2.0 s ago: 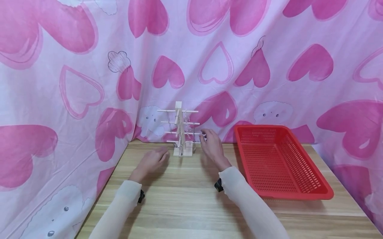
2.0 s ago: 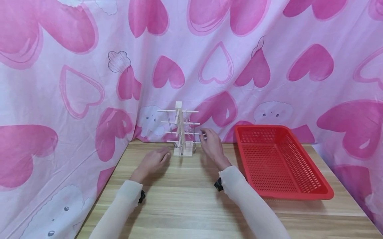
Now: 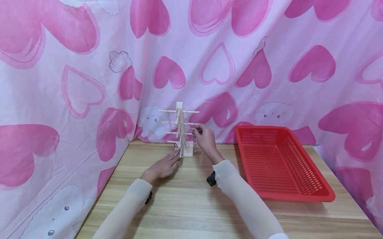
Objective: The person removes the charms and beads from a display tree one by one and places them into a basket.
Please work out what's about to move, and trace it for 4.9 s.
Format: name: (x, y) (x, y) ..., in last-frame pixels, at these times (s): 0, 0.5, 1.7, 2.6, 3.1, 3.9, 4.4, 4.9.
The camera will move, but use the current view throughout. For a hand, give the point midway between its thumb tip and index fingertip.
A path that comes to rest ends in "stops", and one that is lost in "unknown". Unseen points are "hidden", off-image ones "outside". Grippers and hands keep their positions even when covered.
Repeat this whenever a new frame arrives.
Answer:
silver chain necklace with pendant: (194, 140) (196, 139) (204, 136) (211, 132) (218, 129) (227, 125) (236, 121) (245, 120)
right hand: (194, 129) (195, 128) (205, 121) (213, 117) (220, 114) (231, 107) (241, 103) (251, 101)

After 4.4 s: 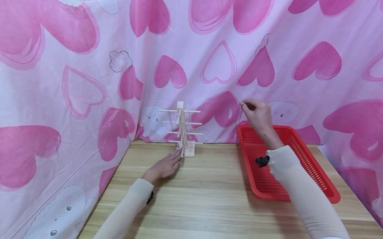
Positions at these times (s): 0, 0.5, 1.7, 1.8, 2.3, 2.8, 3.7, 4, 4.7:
silver chain necklace with pendant: (238, 121) (247, 119) (268, 123) (270, 123) (278, 125) (284, 128) (284, 134) (281, 137) (276, 145)
right hand: (243, 102) (254, 100) (279, 104) (280, 104) (289, 106) (296, 109) (295, 117) (291, 121) (287, 130)

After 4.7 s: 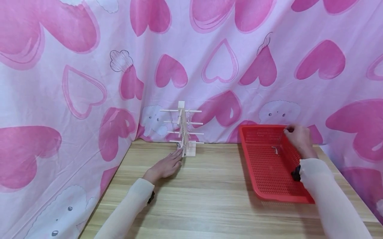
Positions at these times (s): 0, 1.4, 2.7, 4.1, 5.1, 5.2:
right hand: (289, 130) (278, 144) (261, 134) (217, 128) (193, 120) (191, 120)

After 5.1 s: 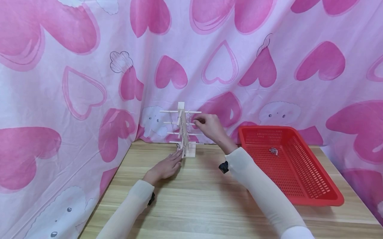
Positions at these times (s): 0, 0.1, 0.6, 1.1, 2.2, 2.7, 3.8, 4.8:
white beaded bracelet: (190, 123) (190, 123) (189, 123) (190, 123) (194, 123) (196, 123) (205, 122) (216, 119)
right hand: (193, 121) (191, 121) (186, 121) (188, 121) (194, 117) (199, 115) (211, 114) (224, 110)

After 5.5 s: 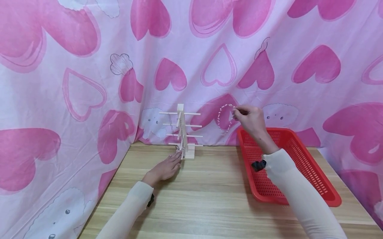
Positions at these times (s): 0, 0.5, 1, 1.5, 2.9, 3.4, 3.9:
white beaded bracelet: (226, 119) (237, 119) (246, 120) (254, 121) (258, 137) (260, 142) (264, 145)
right hand: (235, 109) (247, 108) (257, 109) (265, 111) (268, 131) (269, 137) (277, 140)

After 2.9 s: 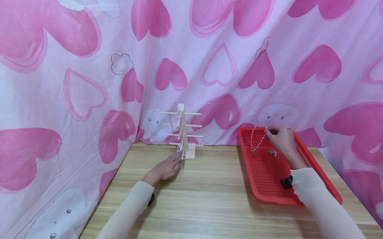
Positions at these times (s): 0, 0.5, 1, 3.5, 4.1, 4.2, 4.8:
white beaded bracelet: (258, 137) (260, 142) (265, 145) (267, 155) stops
right hand: (268, 131) (269, 137) (278, 140) unknown

